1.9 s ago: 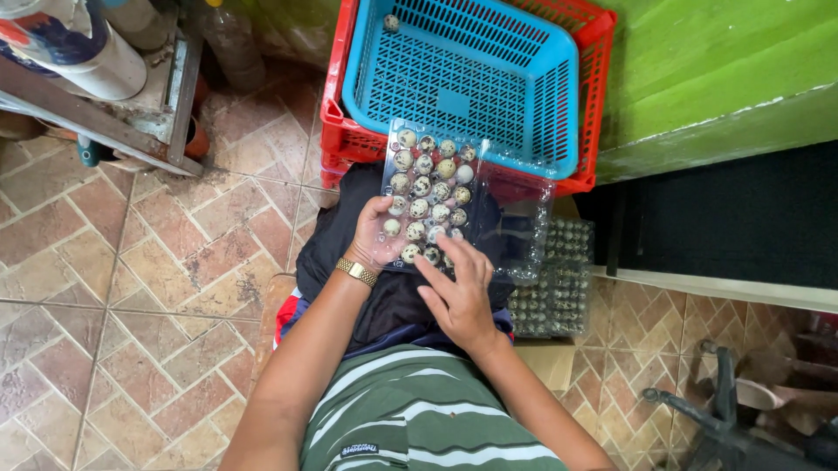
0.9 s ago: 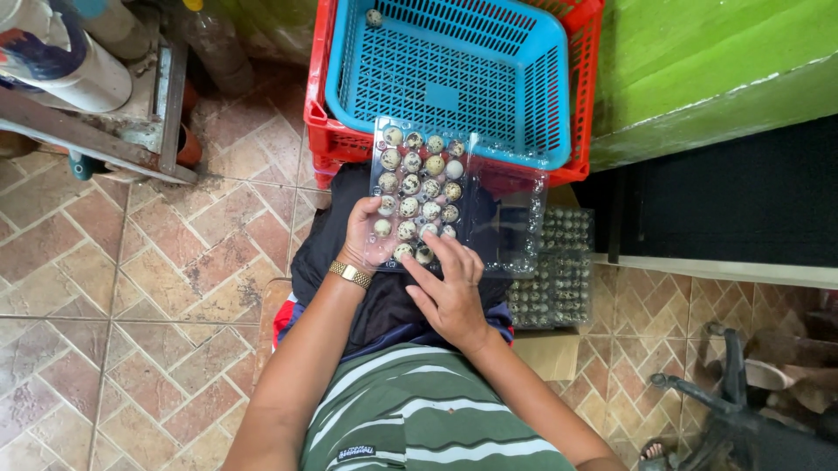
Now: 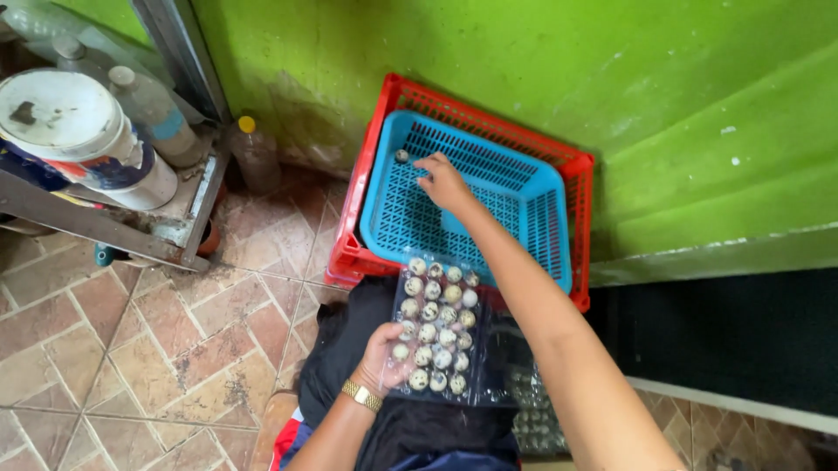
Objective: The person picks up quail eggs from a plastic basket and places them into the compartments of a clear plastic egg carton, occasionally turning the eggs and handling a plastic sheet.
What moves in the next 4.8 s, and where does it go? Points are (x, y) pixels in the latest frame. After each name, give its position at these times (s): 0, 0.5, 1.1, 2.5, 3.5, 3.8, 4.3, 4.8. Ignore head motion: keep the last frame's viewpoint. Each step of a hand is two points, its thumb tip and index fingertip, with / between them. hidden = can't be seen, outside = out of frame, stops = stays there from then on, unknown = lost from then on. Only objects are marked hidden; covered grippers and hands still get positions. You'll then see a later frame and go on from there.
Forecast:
clear plastic egg carton: (452, 330) (455, 343) (454, 337) (466, 333) (459, 318) (459, 316) (466, 314) (472, 322)
speckled quail egg: (402, 154) (401, 155) (414, 165) (648, 444) (558, 446) (479, 465) hidden hidden
left hand: (402, 328)/(418, 327) (410, 344)/(421, 344) (406, 341)/(422, 340) (401, 325)/(418, 324) (393, 317)/(409, 314) (396, 314)/(412, 312) (402, 317)/(424, 312) (409, 317)/(432, 313)
right hand: (419, 178)/(413, 163) (400, 162)/(397, 158) (420, 185)/(419, 177) (544, 382)/(547, 355) (501, 388)/(508, 368) (436, 408)/(436, 388) (407, 397)/(405, 383) (414, 389)/(412, 379)

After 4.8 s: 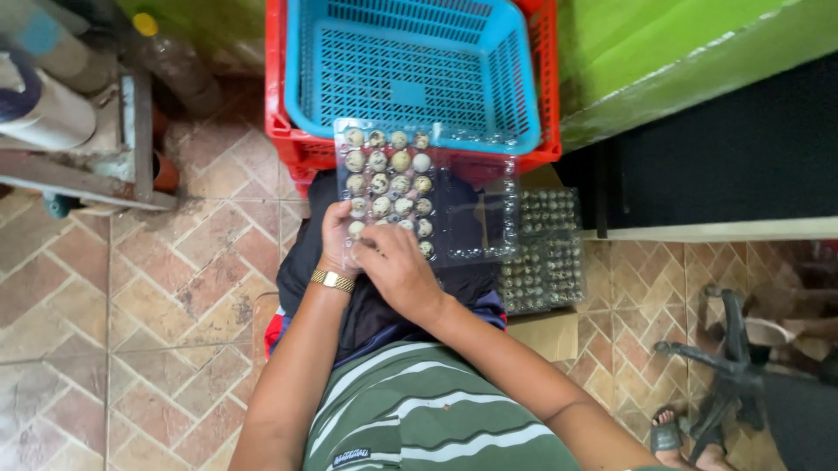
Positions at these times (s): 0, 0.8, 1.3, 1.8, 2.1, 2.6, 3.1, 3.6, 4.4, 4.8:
clear plastic egg carton: (415, 192) (417, 200) (418, 196) (427, 191) (433, 195) (412, 194) (410, 202) stops
speckled quail egg: hidden (361, 255) (357, 251) (362, 249) (366, 250) (370, 248) (376, 254) stops
left hand: (349, 198)/(374, 191) (351, 197)/(378, 189) (341, 187)/(374, 180) (343, 185)/(379, 177) (353, 183)/(390, 179) (357, 179)/(393, 187) (387, 175)/(388, 157) (369, 175)/(382, 168) (362, 197)/(361, 172) (366, 194)/(364, 186)
right hand: (353, 258)/(352, 250) (461, 225)/(470, 198) (515, 225)/(502, 215) (558, 218)/(522, 198) (508, 210)/(475, 198) (475, 198)/(436, 194) (457, 188)/(413, 186) (446, 191)/(413, 192) (452, 195)/(423, 193) (444, 197)/(414, 200)

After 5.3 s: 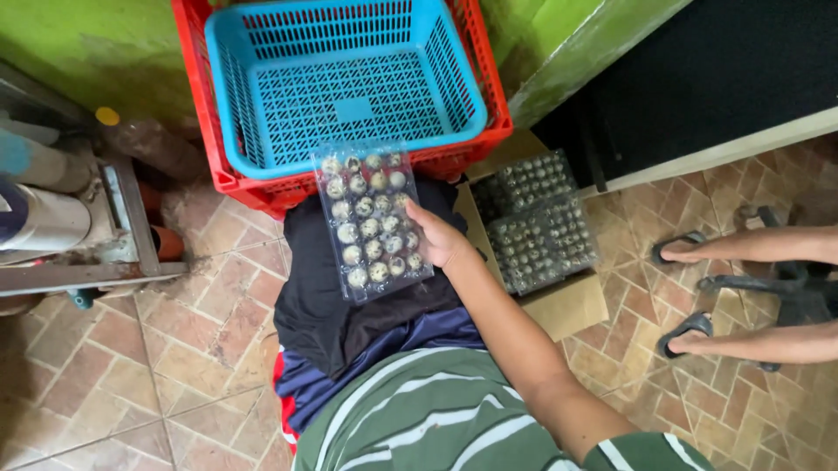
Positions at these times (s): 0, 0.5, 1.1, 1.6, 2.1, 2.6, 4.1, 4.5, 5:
clear plastic egg carton: (372, 221) (375, 215) (372, 226) (367, 221) (362, 222) (391, 211) stops
left hand: (341, 205)/(336, 182) (285, 235)/(284, 207) (310, 218)/(348, 210) (329, 211)/(352, 226) (323, 214)/(354, 207) (320, 213)/(354, 207) (324, 215)/(355, 207) stops
right hand: (408, 194)/(385, 207) (412, 196)/(389, 207) (418, 188)/(393, 201) (409, 208)/(415, 180) (407, 286)/(450, 213) (502, 233)/(503, 211) (428, 243)/(402, 244) (418, 247)/(386, 249) (424, 230)/(392, 231)

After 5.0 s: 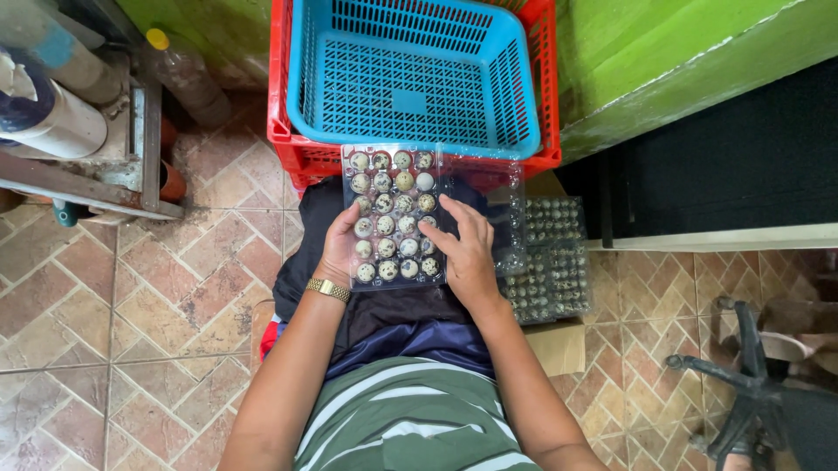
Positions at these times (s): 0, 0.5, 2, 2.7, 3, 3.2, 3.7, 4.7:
right hand: (450, 234)/(421, 226) (454, 219)/(425, 207) (455, 180)/(428, 164) (440, 179)/(409, 170) (436, 171)/(404, 163) (432, 170)/(396, 164) (416, 171)/(383, 174) (410, 181)/(378, 187)

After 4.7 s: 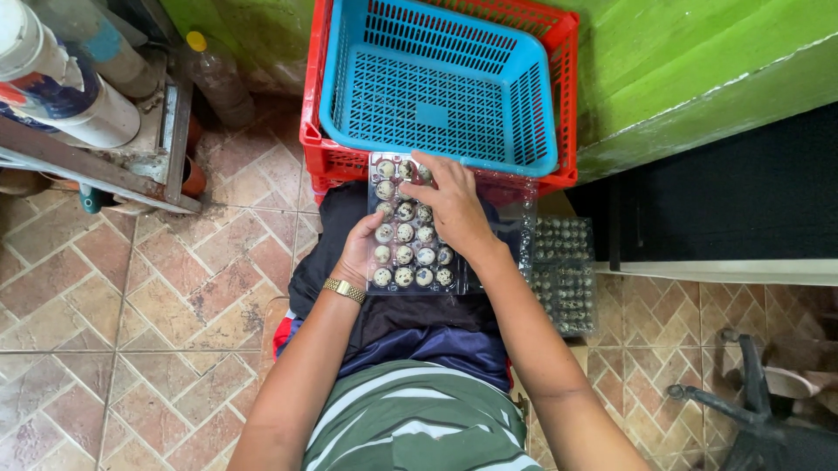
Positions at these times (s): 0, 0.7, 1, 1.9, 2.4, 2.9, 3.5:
right hand: (432, 189)/(401, 193) (456, 193)/(429, 188) (471, 197)/(444, 188) (460, 224)/(431, 216) (451, 218)/(424, 215) (489, 252)/(460, 240) (464, 251)/(434, 240)

